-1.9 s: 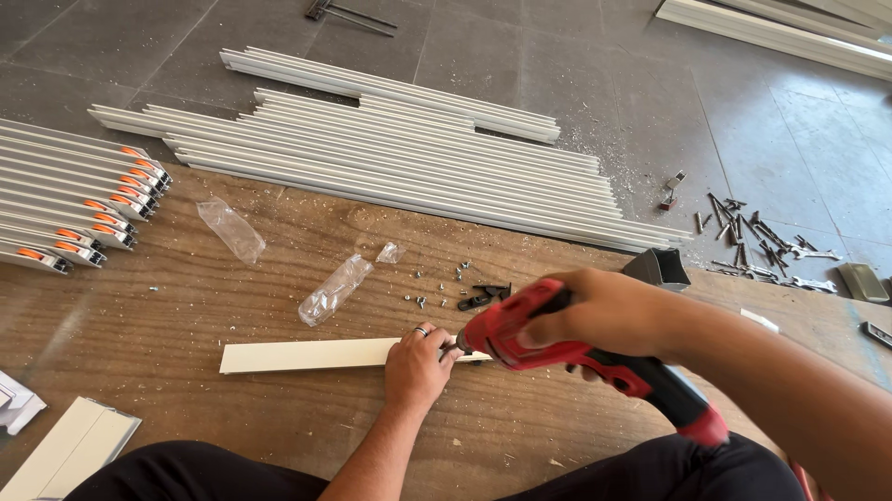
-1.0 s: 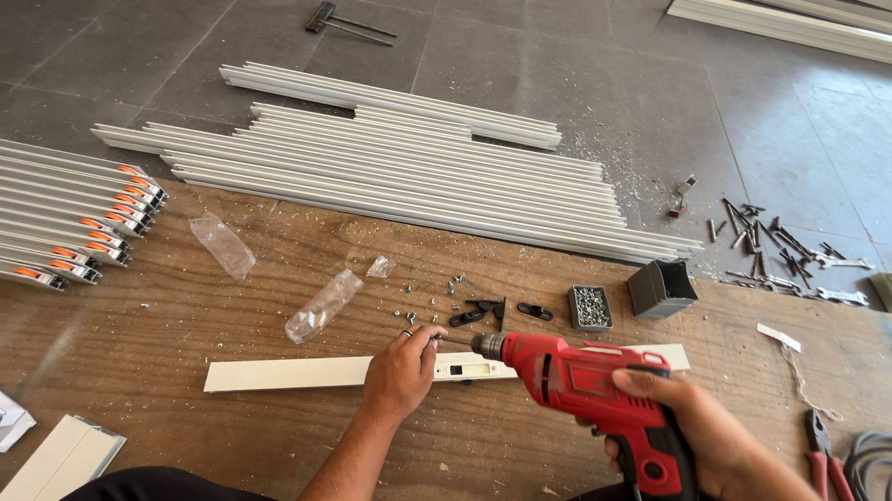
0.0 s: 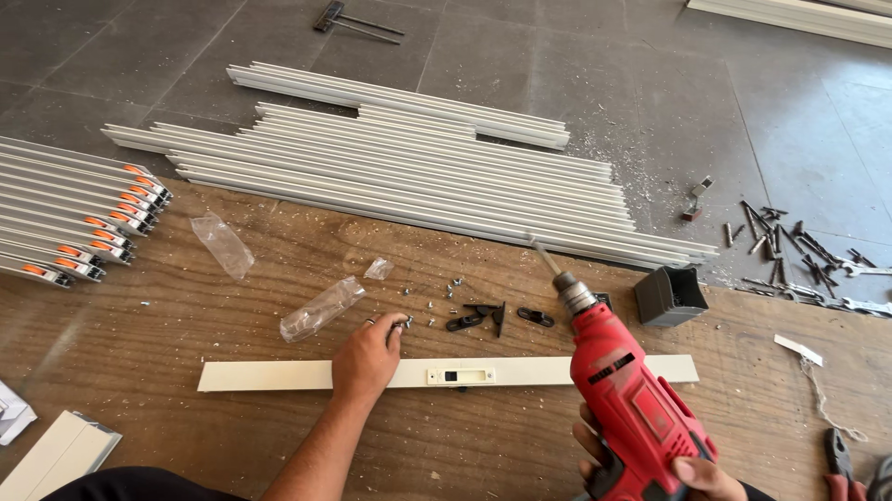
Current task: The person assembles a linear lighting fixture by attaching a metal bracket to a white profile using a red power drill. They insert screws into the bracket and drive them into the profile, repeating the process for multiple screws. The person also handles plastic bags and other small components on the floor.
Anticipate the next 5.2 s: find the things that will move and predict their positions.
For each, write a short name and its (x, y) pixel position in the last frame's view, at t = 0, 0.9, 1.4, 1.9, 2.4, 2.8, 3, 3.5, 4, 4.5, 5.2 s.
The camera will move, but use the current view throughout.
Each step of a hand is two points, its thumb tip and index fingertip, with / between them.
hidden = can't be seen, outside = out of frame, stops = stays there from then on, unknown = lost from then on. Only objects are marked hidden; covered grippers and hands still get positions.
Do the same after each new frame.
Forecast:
red power drill: (630, 397) (601, 398) (598, 398) (608, 390) (599, 394) (599, 397) (596, 394) (558, 390) (582, 396) (591, 401) (509, 365)
small metal screw: hidden hidden hidden hidden hidden hidden (423, 329) (397, 315) (422, 353) (444, 369) (434, 371)
left hand: (399, 331)/(400, 317) (404, 329)/(402, 308) (439, 292)/(440, 278) (420, 268)/(427, 262) (399, 301)/(405, 290) (428, 335)/(424, 323) (434, 324)/(428, 321) (388, 321)/(395, 319) (413, 347)/(421, 346) (439, 371)/(443, 367) (426, 377)/(438, 372)
right hand: (683, 465)/(617, 386) (645, 447)/(604, 383) (641, 445)/(604, 384) (644, 447)/(607, 388) (635, 443)/(604, 386) (631, 440)/(602, 387) (629, 436)/(597, 386) (611, 427)/(575, 369) (639, 433)/(612, 374) (641, 431)/(611, 376) (496, 376)/(504, 345)

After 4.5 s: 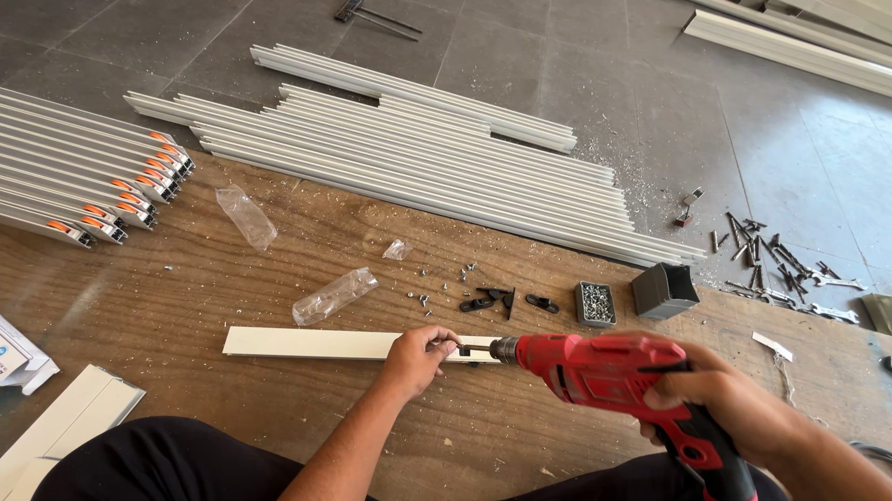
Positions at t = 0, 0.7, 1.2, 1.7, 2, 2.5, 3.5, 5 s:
red power drill: (608, 373) (543, 332) (487, 319) (479, 320) (478, 322) (484, 323) (483, 324) (598, 402)
white profile with fitted latch: (457, 348) (453, 347) (453, 348) (455, 346) (454, 347) (456, 347) (456, 346) (466, 329)
left hand: (453, 347)/(457, 344) (440, 352)/(451, 348) (442, 356)/(450, 344) (443, 359)/(451, 341) (444, 358)/(450, 341) (445, 361)/(451, 341) (444, 359)/(449, 338) (456, 341)/(451, 306)
right hand: (658, 398)/(625, 354) (533, 338)/(534, 316) (482, 343)/(488, 301) (477, 346)/(479, 304) (477, 349)/(479, 307) (483, 349)/(491, 307) (487, 351)/(484, 310) (595, 377)/(608, 372)

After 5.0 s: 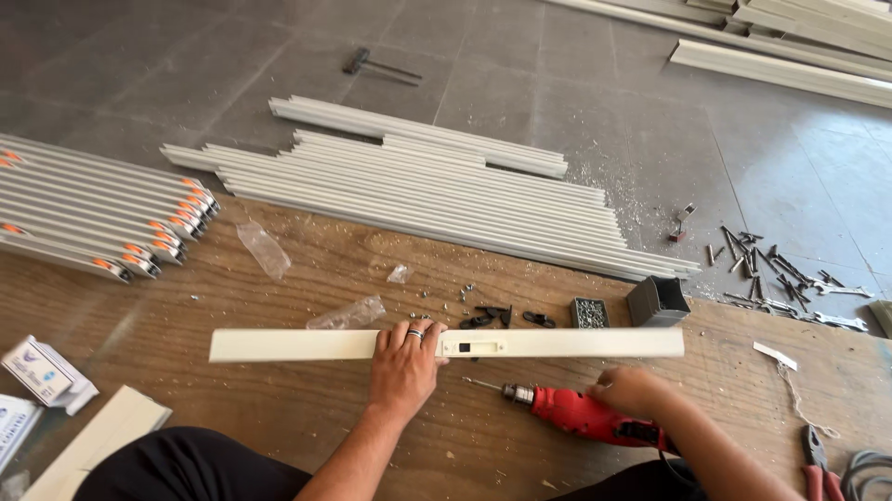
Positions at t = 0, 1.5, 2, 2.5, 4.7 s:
red power drill: (592, 416) (574, 446) (574, 446) hidden hidden
white profile with fitted latch: (453, 344) (249, 210) (14, 258) outside hidden
left hand: (446, 357)/(439, 323) (293, 244)/(280, 219) (35, 251)/(71, 246) unknown
right hand: (586, 390)/(600, 386) (398, 368)/(397, 342) (419, 471)/(396, 429) (458, 400)/(454, 367) unknown

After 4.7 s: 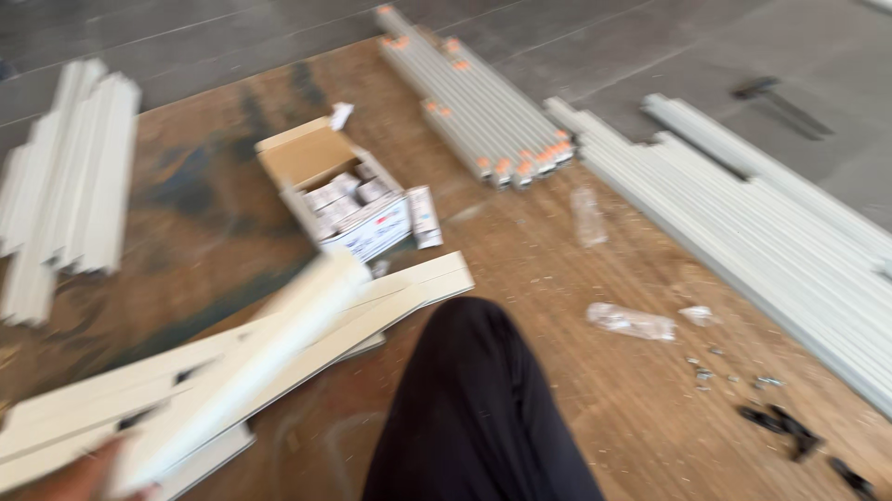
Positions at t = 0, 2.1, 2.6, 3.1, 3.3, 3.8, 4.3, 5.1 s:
white slotted profile: (230, 376) (532, 272) (532, 272) (535, 286) (535, 296) (543, 276) stops
white slotted profile: (248, 387) (556, 275) (556, 275) (555, 280) (562, 298) (592, 289) stops
plain white profile: (314, 355) (207, 418) (236, 459) (248, 434) (316, 315) (613, 296) (608, 303) (595, 287)
left hand: (183, 452)/(154, 393) (259, 426)/(235, 387) (262, 469)/(247, 427) (224, 472)/(226, 436) (281, 353)/(281, 316) (617, 281)/(648, 289) (607, 306)/(626, 308) (600, 313)/(611, 298)

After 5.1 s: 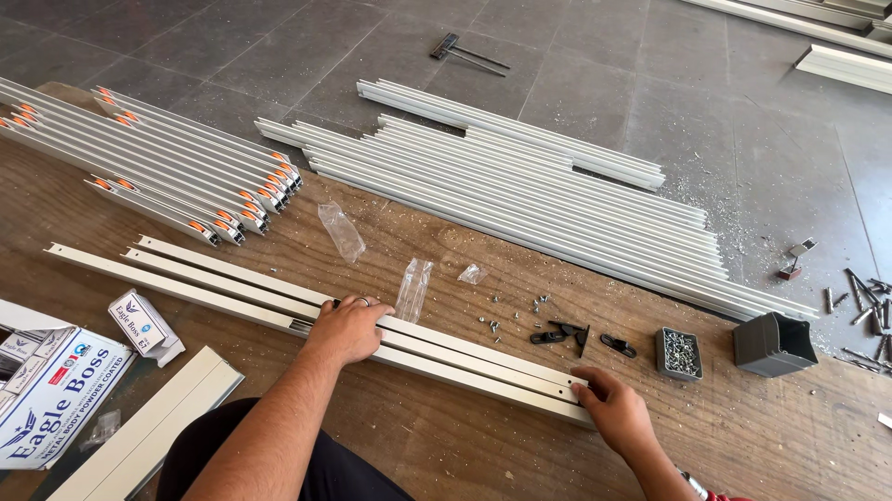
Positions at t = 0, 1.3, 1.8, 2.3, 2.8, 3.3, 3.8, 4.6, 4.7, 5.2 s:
white slotted profile: (300, 328) hidden (326, 319) (380, 336) (392, 336) (390, 373) (459, 377) (507, 396) stops
white slotted profile: (348, 330) (348, 330) (331, 308) (386, 325) (421, 327) (415, 335) (487, 353) (520, 365) (519, 373) (519, 373)
plain white profile: (360, 313) (205, 312) hidden hidden hidden hidden hidden hidden hidden hidden
clear plastic bag: (414, 289) (414, 289) (414, 289) (414, 289) (414, 289) (414, 289) (414, 289) (513, 324) (509, 314) (442, 239)
left hand: (381, 333)/(388, 308) (250, 356)/(274, 315) unknown
right hand: (573, 387)/(580, 370) (538, 404)/(544, 374) (506, 390)/(514, 342) (575, 407)/(575, 369) (592, 393)/(604, 380) (553, 410)/(564, 381) (577, 436)/(594, 367) (574, 439)/(567, 364) (574, 440)/(567, 365) (567, 440)/(566, 373)

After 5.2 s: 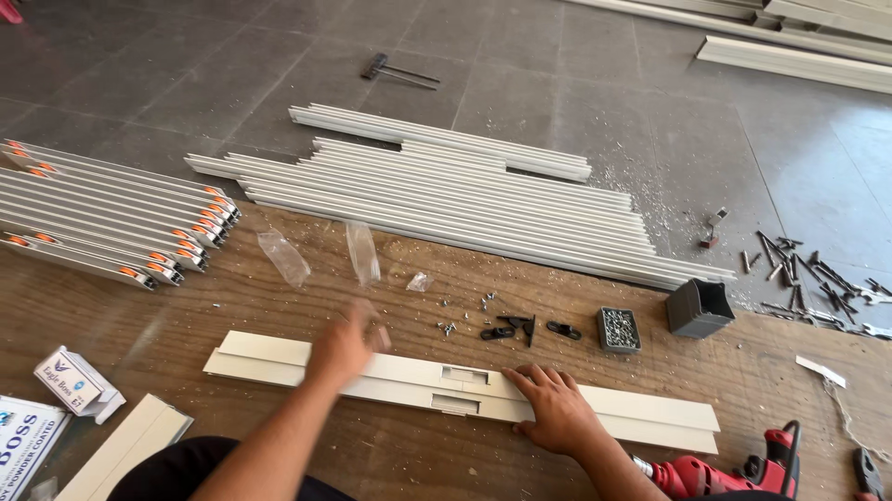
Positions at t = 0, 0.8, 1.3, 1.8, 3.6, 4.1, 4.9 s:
white slotted profile: (454, 402) (451, 396) (473, 395) (497, 397) stops
white slotted profile: (464, 377) (455, 366) (475, 367) (502, 368) stops
left hand: (385, 324)/(376, 316) (393, 364)/(378, 344) (412, 392)/(398, 340) (217, 344)/(215, 325) unknown
right hand: (515, 431)/(508, 366) (504, 375)/(503, 355) (515, 421)/(519, 351) (518, 392)/(537, 335) (514, 383)/(525, 344) (485, 434)/(492, 380) (492, 414)/(490, 389)

